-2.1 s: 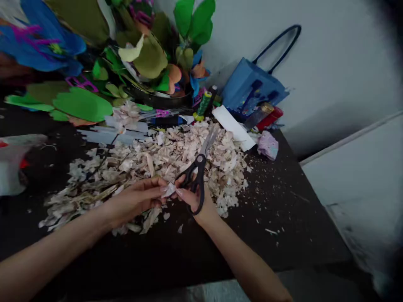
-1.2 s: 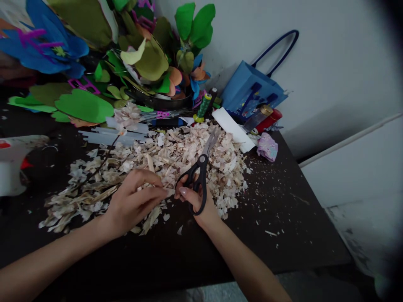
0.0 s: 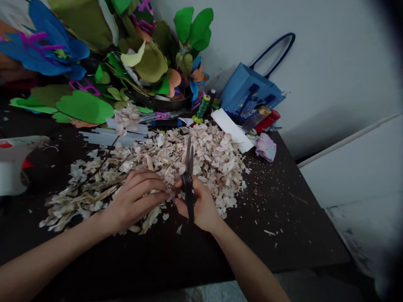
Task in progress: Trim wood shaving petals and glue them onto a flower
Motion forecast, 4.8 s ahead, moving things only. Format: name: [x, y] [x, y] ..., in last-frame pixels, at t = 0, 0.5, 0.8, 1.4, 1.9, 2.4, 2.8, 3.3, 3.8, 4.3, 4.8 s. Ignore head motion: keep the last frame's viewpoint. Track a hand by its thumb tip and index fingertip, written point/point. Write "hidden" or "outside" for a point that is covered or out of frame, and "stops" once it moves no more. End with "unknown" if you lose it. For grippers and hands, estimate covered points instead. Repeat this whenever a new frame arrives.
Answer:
black-handled scissors: [188, 180] [187, 180] [191, 175] [181, 184] [186, 178] [195, 165] stops
left hand: [163, 197]/[170, 198] [162, 198]/[170, 198] [163, 199]/[172, 200] [164, 198]/[170, 200] [166, 200]/[173, 201] [166, 203]/[173, 204] [171, 202]/[175, 199] [169, 194]/[169, 196] [166, 186]/[164, 191] [171, 191]/[171, 194] [173, 205]/[168, 202]
right hand: [175, 201]/[178, 190] [175, 201]/[179, 192] [177, 199]/[181, 192] [174, 204]/[178, 194] [177, 200]/[181, 192] [178, 195]/[182, 185] [178, 194]/[182, 186] [176, 191]/[181, 185] [176, 189]/[182, 184] [174, 191]/[182, 184] [175, 192]/[182, 185]

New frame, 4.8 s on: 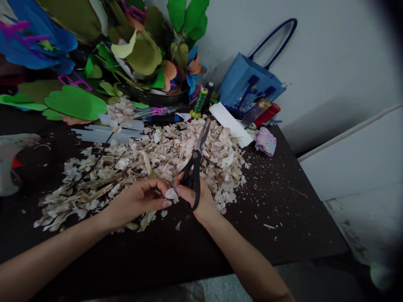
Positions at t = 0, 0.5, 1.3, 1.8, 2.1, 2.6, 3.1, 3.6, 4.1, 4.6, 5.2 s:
black-handled scissors: [195, 161] [194, 162] [196, 161] [196, 163] [193, 161] [183, 217] [181, 217] [182, 220] [182, 220] [181, 217] [183, 216]
small pale wood shaving petal: [171, 194] [169, 197] [168, 191] [167, 189] [160, 181] [153, 176] [152, 176] [151, 176] [154, 180] stops
left hand: [170, 202]/[166, 199] [171, 198]/[163, 199] [171, 194]/[169, 194] [166, 188]/[163, 190] [157, 179]/[155, 180] [150, 174]/[150, 172] [150, 174]/[150, 173] [150, 174]/[150, 176] [153, 178]/[152, 177] [155, 180]/[155, 178] [155, 179]/[156, 178]
right hand: [171, 188]/[180, 181] [170, 190]/[178, 183] [175, 188]/[179, 181] [174, 186]/[179, 181] [187, 179]/[179, 184] [191, 240]/[179, 241] [188, 242]/[177, 242] [191, 247]/[179, 247] [190, 248]/[178, 248] [190, 244]/[178, 244] [188, 242]/[183, 243]

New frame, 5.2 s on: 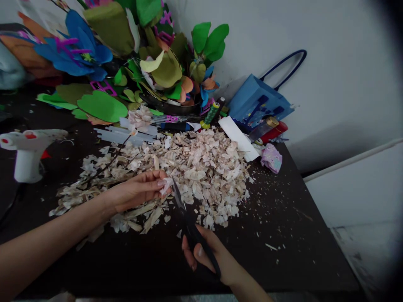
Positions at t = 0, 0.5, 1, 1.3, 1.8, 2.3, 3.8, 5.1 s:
left hand: [166, 183]/[166, 183] [167, 182]/[164, 184] [167, 182]/[164, 185] [167, 183]/[164, 185] [167, 182]/[166, 183] [166, 182]/[165, 180] [166, 183]/[168, 174] [168, 186]/[169, 177]
right hand: [192, 250]/[185, 251] [192, 247]/[185, 251] [193, 246]/[188, 252] [192, 247]/[190, 252] [191, 250]/[191, 251] [187, 251]/[192, 256] [187, 249]/[189, 254] [188, 247]/[188, 252]

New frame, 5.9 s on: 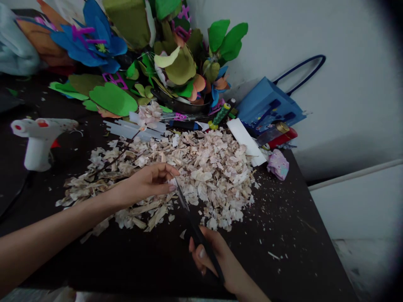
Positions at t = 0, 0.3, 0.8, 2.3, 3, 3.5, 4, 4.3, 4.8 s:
black-handled scissors: [195, 227] [195, 227] [194, 226] [200, 236] [196, 227] stops
small pale wood shaving petal: [173, 183] [174, 183] [172, 184] [169, 193] [174, 182] stops
left hand: [177, 187]/[177, 177] [176, 188]/[178, 178] [175, 190]/[177, 180] [170, 194]/[178, 185] [175, 188]/[178, 178] [178, 184]/[176, 176] stops
right hand: [196, 248]/[195, 254] [195, 247]/[195, 253] [194, 248]/[197, 254] [205, 262]/[207, 264] [198, 247]/[197, 254] [193, 244]/[193, 250] [191, 240]/[193, 249] stops

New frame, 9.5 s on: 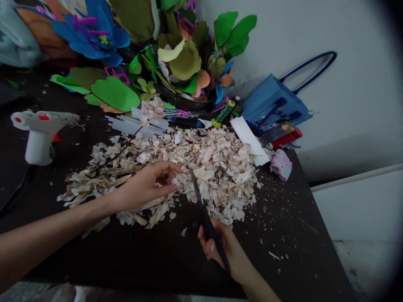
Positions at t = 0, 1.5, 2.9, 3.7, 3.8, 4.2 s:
black-handled scissors: [205, 217] [201, 165] [199, 163] [205, 161] [212, 160] [208, 222]
small pale wood shaving petal: [174, 182] [177, 190] [177, 194] [179, 186] [179, 184] [175, 175]
left hand: [178, 185]/[181, 174] [181, 196]/[184, 184] [180, 199]/[186, 177] [182, 192]/[183, 176] [182, 189]/[184, 176] [180, 181]/[179, 168]
right hand: [205, 240]/[202, 240] [180, 194]/[187, 186] [179, 192]/[187, 186] [181, 185]/[188, 183] [191, 182]/[194, 183] [207, 241]/[202, 244]

